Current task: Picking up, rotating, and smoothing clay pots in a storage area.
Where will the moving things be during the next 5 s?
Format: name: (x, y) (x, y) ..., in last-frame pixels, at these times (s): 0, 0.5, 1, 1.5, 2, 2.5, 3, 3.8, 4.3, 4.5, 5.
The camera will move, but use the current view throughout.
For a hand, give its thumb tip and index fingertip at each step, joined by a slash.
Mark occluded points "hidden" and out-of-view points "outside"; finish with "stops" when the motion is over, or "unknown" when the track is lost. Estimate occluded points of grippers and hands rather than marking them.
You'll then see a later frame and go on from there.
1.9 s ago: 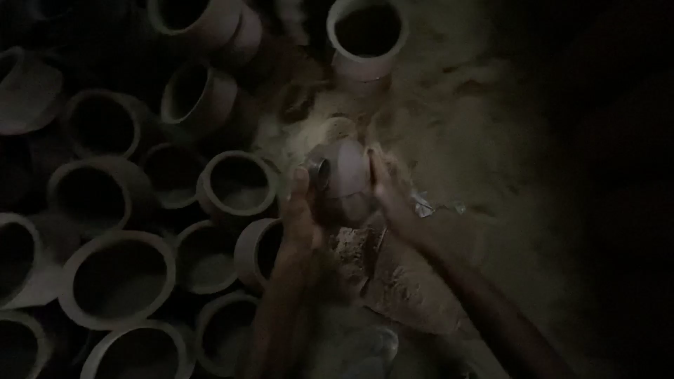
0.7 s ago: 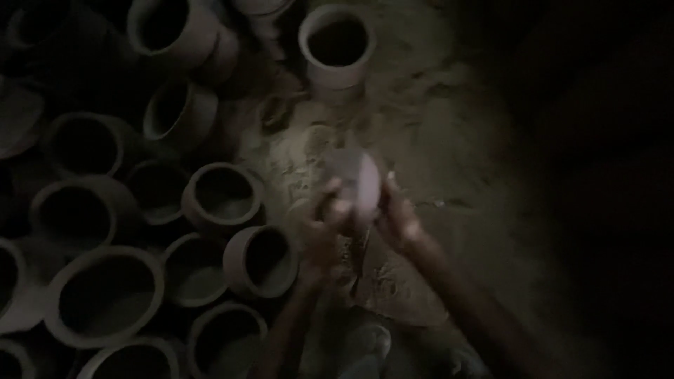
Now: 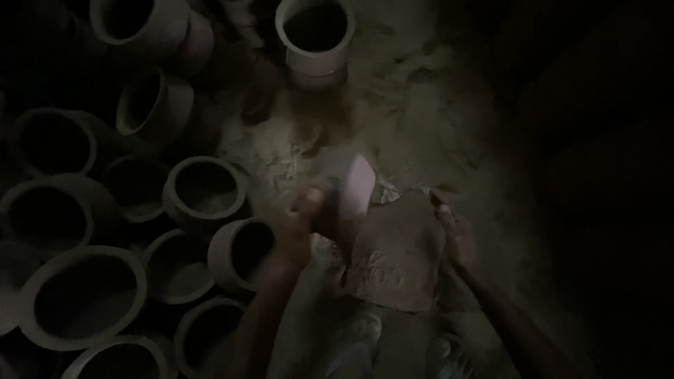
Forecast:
small clay pot: (343, 189) (351, 192) (335, 193) (325, 177) (363, 169) (373, 196) (416, 228) (418, 228) (414, 243) stops
metal ring scraper: (329, 196) (344, 205) (324, 206) (316, 201) (367, 189) (383, 223) (363, 214) (346, 207) (323, 212) (334, 220) (356, 246)
reddish flat mat: (398, 253) (400, 253) (402, 251) (522, 239) (444, 183) (429, 225) (415, 222) stops
left hand: (308, 190)/(323, 178) (336, 215)/(332, 185) (315, 217)/(317, 188) (310, 216)/(304, 181) (371, 205)/(354, 174) (396, 236)/(373, 194) (437, 301)/(435, 264) (342, 208)/(352, 215) (318, 216)/(324, 210) (321, 222)/(329, 205) (369, 251)/(364, 235)
right hand: (440, 202)/(439, 194) (433, 236)/(459, 218) (441, 203)/(445, 198) (496, 228)/(495, 206) (508, 169)/(509, 157) (490, 201)/(483, 194) (463, 229)/(462, 217) (403, 274)/(406, 264) (407, 280)/(407, 267) (431, 279)/(423, 270) (378, 284)/(388, 273)

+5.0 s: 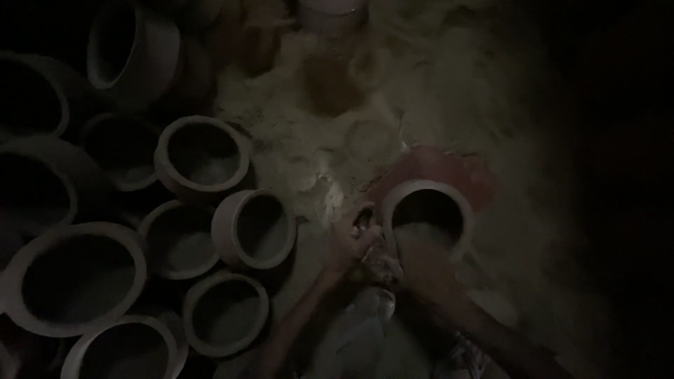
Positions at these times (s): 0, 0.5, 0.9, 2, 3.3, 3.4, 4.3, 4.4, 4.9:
small clay pot: (427, 223) (423, 227) (427, 223) (424, 228) (413, 240) (422, 240) (414, 232) (420, 245) (417, 207)
metal ring scraper: (364, 220) (436, 174) (372, 213) (429, 174) hidden hidden (412, 183) (399, 180) (354, 170)
left hand: (380, 228)/(373, 208) (451, 182)/(453, 156) (398, 222)/(391, 199) (444, 187)/(438, 163) (470, 180)/(470, 156) (476, 173)/(477, 145) (431, 195)/(426, 177) (480, 224)/(478, 209) (359, 178)/(361, 158)
right hand: (387, 262)/(398, 250) (394, 263)/(403, 257) (394, 271)/(400, 251) (398, 275)/(401, 255) (410, 284)/(417, 275) (409, 278)/(416, 269) (403, 277)/(411, 269) (407, 287)/(418, 279) (419, 233)/(416, 227)

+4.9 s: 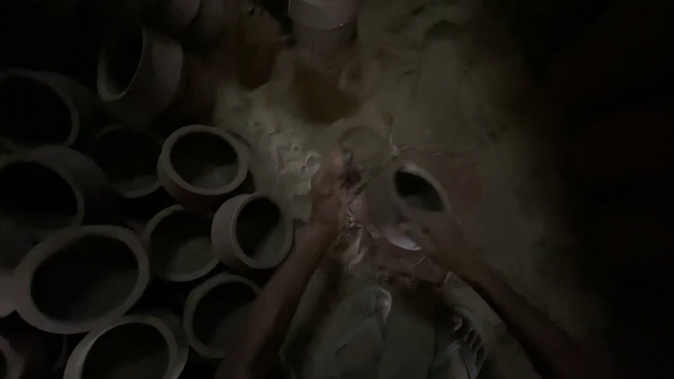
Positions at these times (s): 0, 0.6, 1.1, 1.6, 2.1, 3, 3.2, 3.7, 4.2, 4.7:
small clay pot: (408, 203) (397, 236) (399, 254) (412, 237) (427, 223) (420, 230) (422, 226) (418, 221) (419, 230) (420, 221)
metal ring scraper: (347, 168) (357, 185) (379, 192) (372, 181) (442, 233) (443, 230) (442, 228) (426, 235) (423, 239) (402, 262)
left hand: (351, 175)/(354, 158) (336, 182)/(367, 174) (357, 180)/(398, 187) (375, 186)/(379, 167) (458, 248)/(442, 204) (460, 242)/(446, 202) (457, 241)/(442, 201) (433, 250)/(422, 212) (436, 254)/(424, 215) (417, 260)/(407, 228)
right hand: (410, 228)/(408, 222) (437, 271)/(430, 264) (453, 280)/(448, 286) (450, 221)/(434, 233) (446, 235)/(450, 211) (452, 218)/(445, 212) (453, 214)/(444, 210) (450, 216)/(444, 202) (454, 211)/(448, 203) (460, 205)/(452, 201)

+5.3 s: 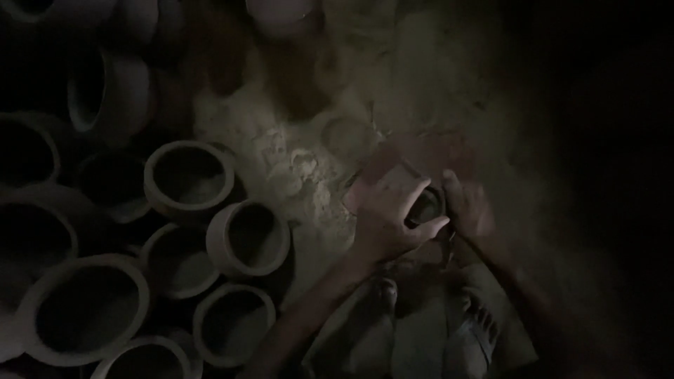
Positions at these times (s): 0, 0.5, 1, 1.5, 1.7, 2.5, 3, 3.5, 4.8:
small clay pot: (413, 204) (413, 200) (417, 198) (411, 200) (417, 198) (425, 190) (427, 201) (421, 199) (403, 229)
metal ring scraper: (427, 207) (429, 195) (430, 193) (418, 207) (364, 201) (417, 209) (417, 216) (394, 232) (384, 189)
left hand: (443, 219)/(426, 180) (448, 206)/(426, 169) (446, 204)/(427, 166) (432, 220)/(416, 188) (383, 213)/(370, 183) (429, 227)/(411, 193) (426, 229)/(411, 192) (413, 240)/(394, 205) (385, 190)/(385, 161)
right hand: (453, 182)/(452, 171) (436, 189)/(447, 172) (442, 173)/(447, 164) (446, 184)/(446, 174) (462, 172)/(467, 168) (451, 165)/(447, 176) (452, 171)/(451, 185) (445, 168)/(446, 175) (421, 222)/(425, 240)

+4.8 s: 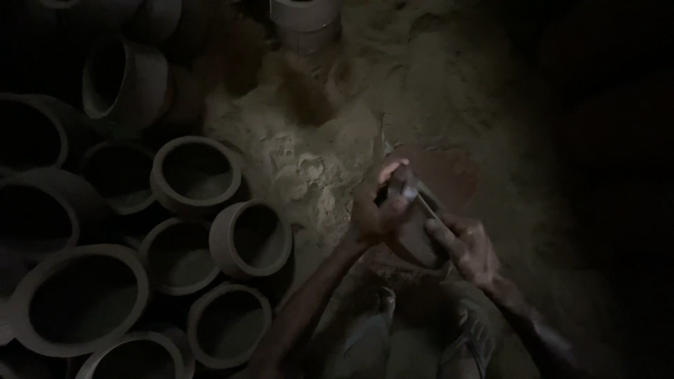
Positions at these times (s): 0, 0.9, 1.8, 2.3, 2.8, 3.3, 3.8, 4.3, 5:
small clay pot: (413, 230) (426, 228) (424, 225) (419, 215) (423, 212) (418, 216) (436, 226) stops
metal ring scraper: (398, 187) (397, 195) (420, 227) (429, 219) (370, 279) (427, 223) (373, 237) (430, 222) (422, 238)
left hand: (400, 187)/(400, 161) (404, 193)/(402, 172) (432, 241)/(416, 206) (444, 228)/(425, 193) (392, 280)/(380, 249) (440, 231)/(424, 194) (376, 244)/(381, 225) (444, 241)/(428, 196) (436, 245)/(424, 204)
right hand: (432, 223)/(434, 241) (472, 216)/(469, 200) (456, 211)/(449, 199) (448, 212)/(451, 192) (469, 194)/(452, 185) (456, 204)/(454, 188) (483, 193)/(475, 218) (473, 182)/(451, 196) (458, 186)/(451, 201)

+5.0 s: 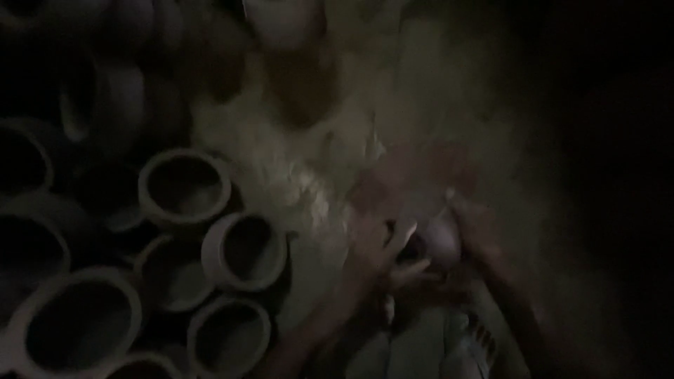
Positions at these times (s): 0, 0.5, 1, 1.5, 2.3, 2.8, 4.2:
small clay pot: (427, 230) (424, 226) (426, 227) (427, 220) (403, 237) (408, 244) (403, 253)
metal ring scraper: (412, 249) (421, 237) (424, 235) (407, 225) (359, 196) (368, 183) (382, 193)
left hand: (427, 256)/(412, 216) (434, 250)/(418, 211) (439, 250)/(419, 210) (425, 241)/(407, 200) (336, 188)/(360, 181) (352, 180)/(377, 180) (362, 186)/(382, 181)
right hand: (448, 190)/(443, 203) (450, 194)/(441, 207) (452, 185)/(440, 198) (454, 184)/(442, 194) (441, 234)/(439, 249) (430, 242)/(423, 251) (453, 270)/(421, 246)

